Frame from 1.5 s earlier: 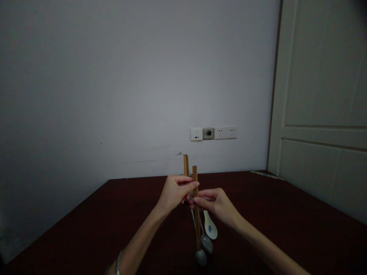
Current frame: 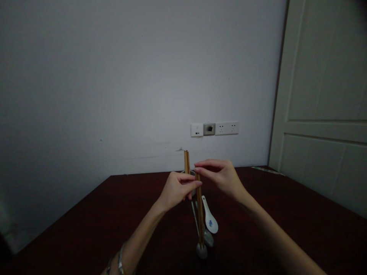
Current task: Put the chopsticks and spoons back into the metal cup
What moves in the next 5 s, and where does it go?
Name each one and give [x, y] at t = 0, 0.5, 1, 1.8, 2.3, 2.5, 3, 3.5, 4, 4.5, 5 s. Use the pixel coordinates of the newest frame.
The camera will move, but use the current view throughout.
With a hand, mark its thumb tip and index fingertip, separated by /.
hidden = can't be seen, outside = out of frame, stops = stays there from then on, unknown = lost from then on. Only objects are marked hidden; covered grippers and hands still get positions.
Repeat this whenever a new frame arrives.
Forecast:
bunch of wooden chopsticks: [200, 208] [198, 207] [198, 208] [196, 209] [192, 162] [192, 154] [192, 161] [190, 168] stops
left hand: [202, 182]/[200, 189] [201, 183]/[198, 190] [201, 182]/[198, 190] [197, 181]/[197, 185] [173, 178]/[174, 184] [170, 182]/[171, 190] [171, 184]/[171, 193] [171, 185]/[171, 193] stops
right hand: [197, 170]/[194, 167] [196, 170]/[194, 168] [197, 170]/[194, 168] [192, 172]/[194, 170] [191, 140]/[192, 139] [192, 132]/[194, 131] [191, 142]/[192, 141] [188, 151]/[190, 150] [187, 153]/[189, 153] [205, 160]/[205, 160] [225, 195]/[222, 188]

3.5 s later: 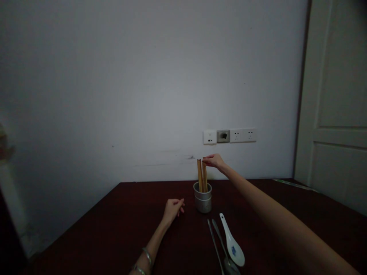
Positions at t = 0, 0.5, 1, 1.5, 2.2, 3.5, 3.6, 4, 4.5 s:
slim metal spoon with small round bowl: [216, 247] [216, 247] [216, 247] [216, 247] [216, 247] [217, 254] [218, 248] [208, 201] [208, 195]
left hand: [184, 198]/[184, 207] [184, 198]/[184, 207] [184, 199]/[185, 207] [185, 200]/[185, 207] [186, 206]/[187, 207] [218, 260]/[219, 258] [218, 256]/[219, 254] [214, 206]/[214, 204] [213, 191]/[211, 190]
right hand: [202, 160]/[204, 159] [201, 162]/[203, 162] [221, 171]/[220, 171] [247, 213]/[242, 204] [250, 215]/[246, 208] stops

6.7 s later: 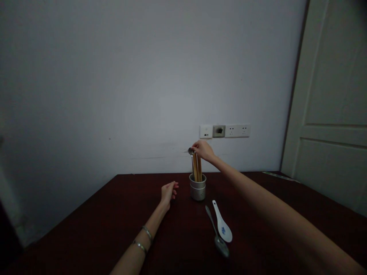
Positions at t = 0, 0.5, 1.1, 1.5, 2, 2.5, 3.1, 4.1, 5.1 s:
metal spoon with large oval bowl: [216, 232] [216, 232] [216, 232] [216, 232] [216, 232] [216, 232] [216, 232] [216, 230] [220, 213]
left hand: [175, 182]/[177, 183] [173, 182]/[176, 184] [174, 183]/[176, 186] [174, 183]/[176, 186] [174, 183]/[177, 186] [177, 185]/[179, 188] [181, 190]/[182, 191] [214, 230]/[220, 229] [218, 217]/[220, 216]
right hand: [192, 148]/[192, 149] [192, 158]/[192, 160] [193, 161]/[194, 163] [195, 163]/[193, 163] [196, 163]/[193, 162] [210, 166]/[207, 164] [239, 203]/[235, 198] stops

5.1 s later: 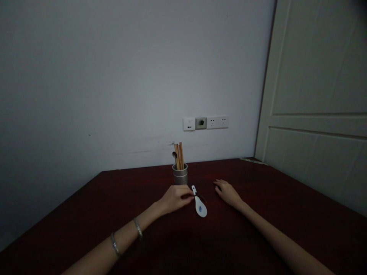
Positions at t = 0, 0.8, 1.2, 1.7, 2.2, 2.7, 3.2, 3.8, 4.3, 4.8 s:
metal spoon with large oval bowl: [194, 195] [187, 179] [186, 179] [183, 152] [179, 161] stops
left hand: [193, 198]/[194, 197] [189, 177]/[188, 177] [187, 178]/[186, 178] [160, 169]/[165, 173] [154, 175]/[159, 178] [155, 176]/[159, 178] [156, 176]/[160, 179] [174, 186]/[172, 196] [195, 186]/[192, 194] [195, 180]/[190, 187]
right hand: [216, 187]/[213, 182] [211, 178]/[208, 175] [187, 161]/[186, 162] [186, 137]/[186, 139] [180, 148]/[181, 150] [179, 157]/[180, 158] [182, 155]/[183, 156] [214, 184]/[213, 181] [220, 191]/[218, 186] [220, 191]/[218, 187]

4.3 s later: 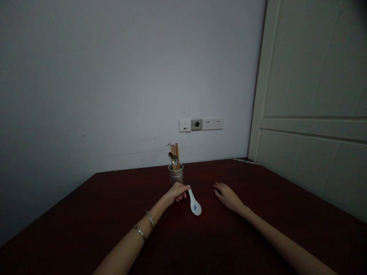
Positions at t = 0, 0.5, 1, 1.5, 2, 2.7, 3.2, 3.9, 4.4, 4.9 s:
white ceramic spoon with blue pattern: [194, 202] [193, 199] [185, 189] [187, 179] [187, 178] [179, 153] [178, 166] stops
left hand: [190, 186]/[188, 193] [191, 180]/[186, 186] [182, 169]/[178, 179] [175, 176]/[173, 185] [190, 192]/[191, 199] [180, 188]/[182, 201] [180, 189]/[183, 202] [180, 190]/[183, 202] [181, 190]/[183, 202] [179, 190]/[180, 200]
right hand: [215, 191]/[213, 186] [215, 190]/[213, 186] [190, 205]/[189, 210] [197, 180]/[196, 184] [189, 166]/[188, 168] [181, 143]/[181, 145] [179, 158]/[179, 160] [180, 163]/[180, 163] [184, 163]/[183, 163] [197, 184]/[197, 179]

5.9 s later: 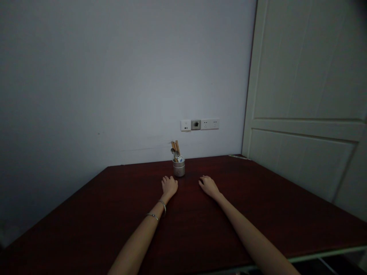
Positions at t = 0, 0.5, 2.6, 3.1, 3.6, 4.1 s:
slim metal spoon with small round bowl: [173, 153] [173, 153] [136, 152] [110, 163] [107, 165] [105, 165]
white ceramic spoon with blue pattern: [181, 160] [181, 160] [144, 160] [120, 171] [117, 172] [116, 173]
metal cup: [179, 169] [179, 169] [142, 168] [117, 181] [115, 183] [115, 183]
left hand: [175, 181]/[171, 179] [175, 181]/[171, 179] [147, 165]/[139, 161] [122, 177]/[112, 172] [120, 179]/[109, 175] [118, 183]/[108, 175]

